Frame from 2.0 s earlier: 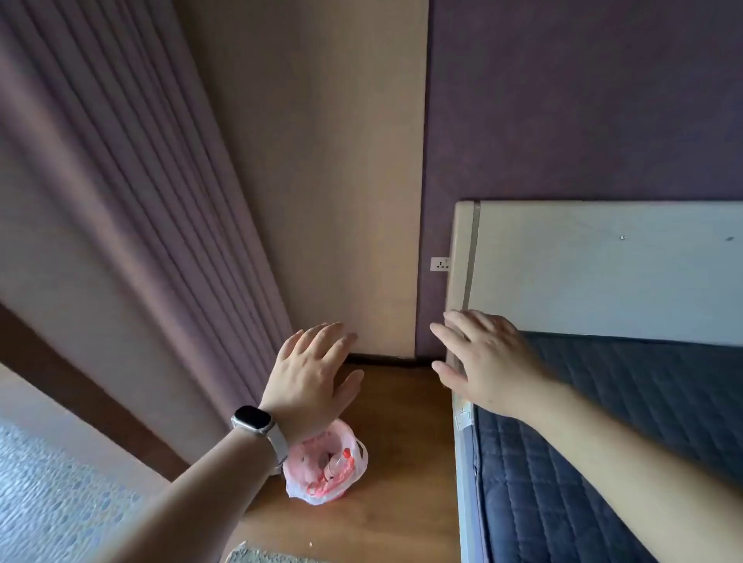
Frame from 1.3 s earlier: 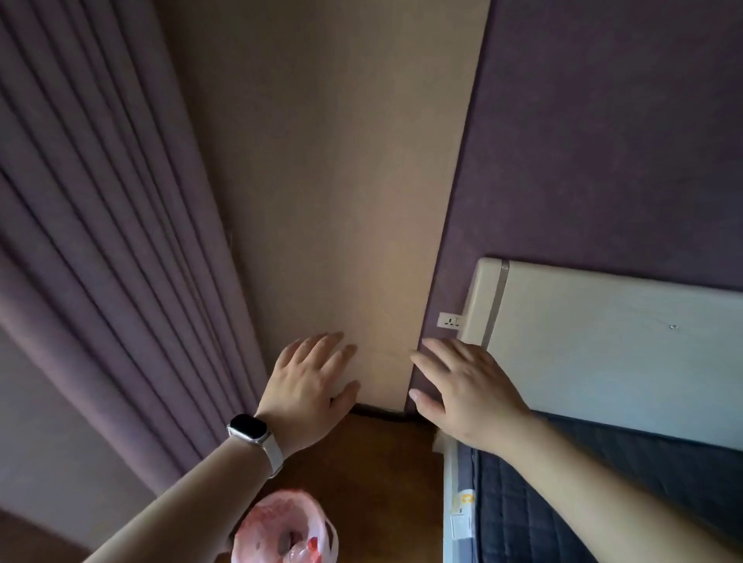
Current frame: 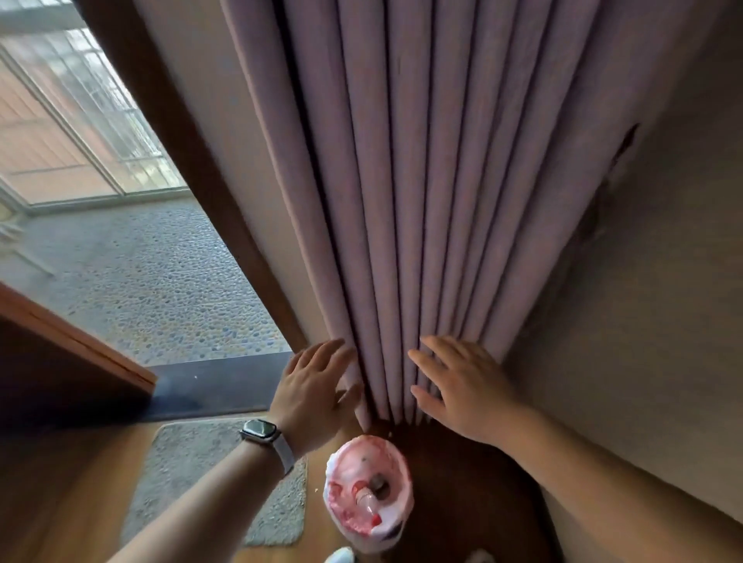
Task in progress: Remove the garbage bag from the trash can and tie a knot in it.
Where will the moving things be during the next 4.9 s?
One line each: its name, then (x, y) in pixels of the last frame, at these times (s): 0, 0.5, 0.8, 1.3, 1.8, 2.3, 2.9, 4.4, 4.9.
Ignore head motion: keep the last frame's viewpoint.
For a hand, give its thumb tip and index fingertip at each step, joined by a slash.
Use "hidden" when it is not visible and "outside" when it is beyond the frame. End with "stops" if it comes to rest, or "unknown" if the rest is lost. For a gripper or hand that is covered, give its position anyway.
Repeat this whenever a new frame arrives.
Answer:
white and red plastic garbage bag: (368, 491) (368, 491) (368, 491) (368, 491) (369, 483) (371, 481) (369, 478) (383, 475) (387, 473)
left hand: (359, 388)/(353, 354) (334, 442)/(329, 416) (326, 457)/(325, 440) (332, 493)/(329, 481) (334, 484)/(325, 486) (345, 484)/(339, 489) (360, 478)/(354, 482) (363, 462)/(365, 459) (378, 473)/(379, 472)
right hand: (417, 389)/(417, 354) (399, 445)/(400, 416) (384, 481)/(388, 461) (397, 511)/(402, 492) (398, 510)/(407, 512) (402, 510)/(403, 520) (392, 498)/(397, 504) (410, 505)/(410, 510) (398, 491)/(405, 497)

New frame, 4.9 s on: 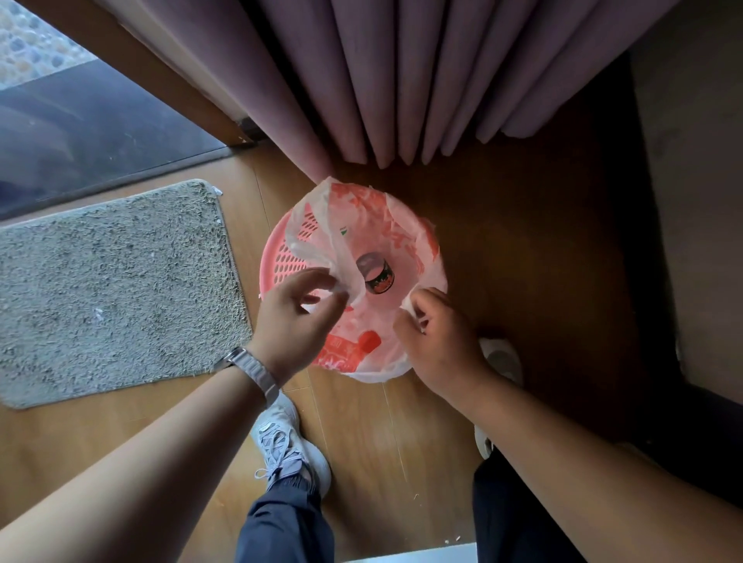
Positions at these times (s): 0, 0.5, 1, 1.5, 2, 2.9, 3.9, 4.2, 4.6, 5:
white and red plastic garbage bag: (369, 282) (364, 279) (361, 283) (371, 278) (368, 293) (355, 291) (338, 420) (331, 404) (326, 403) (326, 382)
left hand: (346, 291)/(347, 288) (328, 225)/(275, 223) (329, 196)/(318, 187) (349, 208)/(347, 201) (337, 273)/(325, 257) (290, 207)/(289, 244) (299, 364)/(297, 333) (300, 335)/(314, 311) (279, 317)/(278, 319) (216, 278)/(210, 295)
right hand: (401, 313)/(423, 329) (425, 282)/(448, 296) (430, 262)/(438, 276) (443, 244)/(443, 255) (418, 311)/(423, 276) (375, 304)/(385, 320) (302, 330)/(295, 316) (292, 342)/(275, 331) (282, 306)/(267, 309) (322, 248)/(314, 292)

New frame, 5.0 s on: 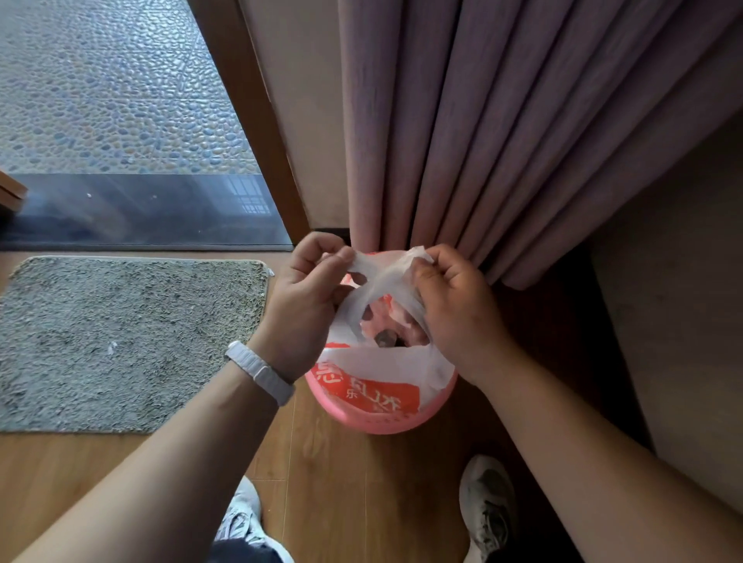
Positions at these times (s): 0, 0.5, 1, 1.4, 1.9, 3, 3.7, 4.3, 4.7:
white and red plastic garbage bag: (383, 362) (392, 348) (394, 354) (397, 359) (391, 361) (413, 323) (395, 342) (387, 335) (401, 305)
left hand: (351, 255)/(349, 259) (371, 237)/(376, 241) (403, 265)/(400, 267) (407, 265)/(400, 264) (395, 253)/(384, 264) (378, 250)/(381, 248) (341, 288)/(330, 307) (386, 259)/(388, 256) (401, 250)/(405, 235)
right hand: (417, 255)/(407, 277) (440, 220)/(420, 238) (422, 239)/(410, 259) (405, 257)/(387, 245) (391, 296)/(386, 295) (463, 239)/(463, 239) (459, 273)/(455, 298) (391, 259)/(379, 252) (410, 222)/(408, 217)

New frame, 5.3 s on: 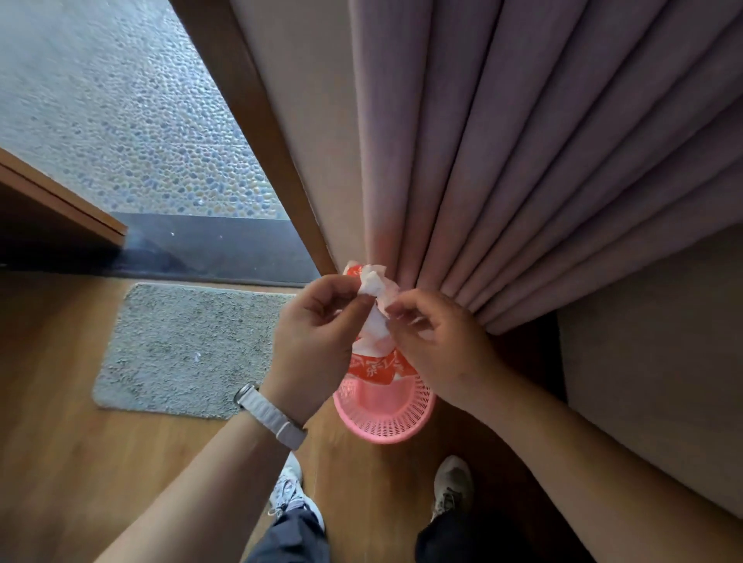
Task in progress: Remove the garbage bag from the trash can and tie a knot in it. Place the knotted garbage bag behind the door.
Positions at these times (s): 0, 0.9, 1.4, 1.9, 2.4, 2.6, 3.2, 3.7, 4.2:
white and red plastic garbage bag: (375, 342) hidden hidden hidden hidden hidden hidden outside hidden

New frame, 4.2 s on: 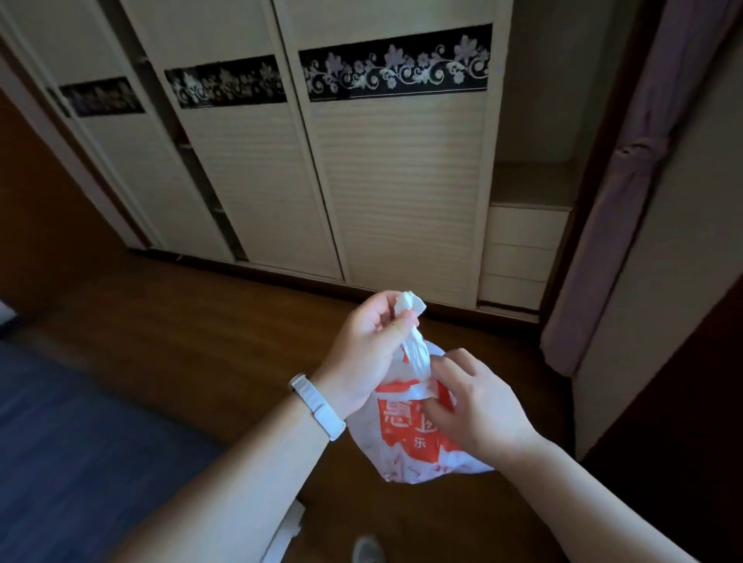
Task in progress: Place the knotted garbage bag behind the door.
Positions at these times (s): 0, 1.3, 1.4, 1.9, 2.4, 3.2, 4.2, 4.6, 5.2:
white and red plastic garbage bag: (406, 424) (302, 212) (302, 199) (265, 188) (194, 189) (148, 174) (44, 188) (26, 200) outside
left hand: (416, 315)/(422, 317) (295, 166)/(300, 166) (291, 156)/(297, 157) (241, 155)/(247, 152) (173, 159)/(179, 158) (125, 151)/(131, 150) (16, 167)/(25, 171) outside outside
right hand: (418, 399)/(420, 369) (304, 209)/(301, 206) (301, 196)/(298, 196) (264, 184)/(261, 186) (198, 187)/(198, 187) (144, 172)/(141, 177) (47, 187)/(51, 188) (21, 198)/(24, 201) outside

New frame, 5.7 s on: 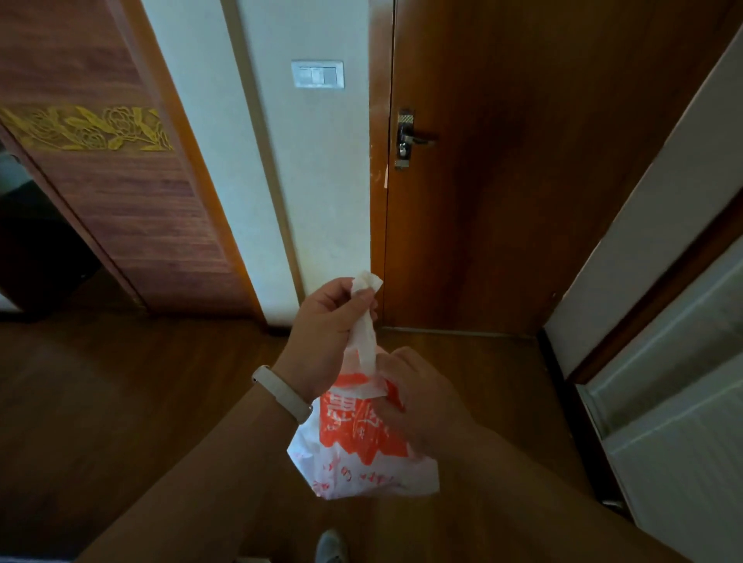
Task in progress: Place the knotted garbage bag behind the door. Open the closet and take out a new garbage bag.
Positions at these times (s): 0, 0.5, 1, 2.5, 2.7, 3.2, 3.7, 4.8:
white and red plastic garbage bag: (361, 430) (330, 342) (313, 306) (341, 336) (341, 346) (341, 359) (339, 352) (339, 352)
left hand: (366, 288)/(380, 290) (300, 198)/(312, 200) (303, 169)/(307, 170) (340, 255)/(341, 255) (340, 273)/(342, 273) (341, 298)/(342, 299) (330, 289)/(332, 282) (359, 208)/(366, 203)
right hand: (365, 391)/(368, 366) (312, 272)/(314, 260) (317, 220)/(313, 217) (342, 286)/(341, 280) (342, 301)/(342, 294) (343, 322)/(343, 317) (345, 293)/(350, 292) (371, 218)/(391, 223)

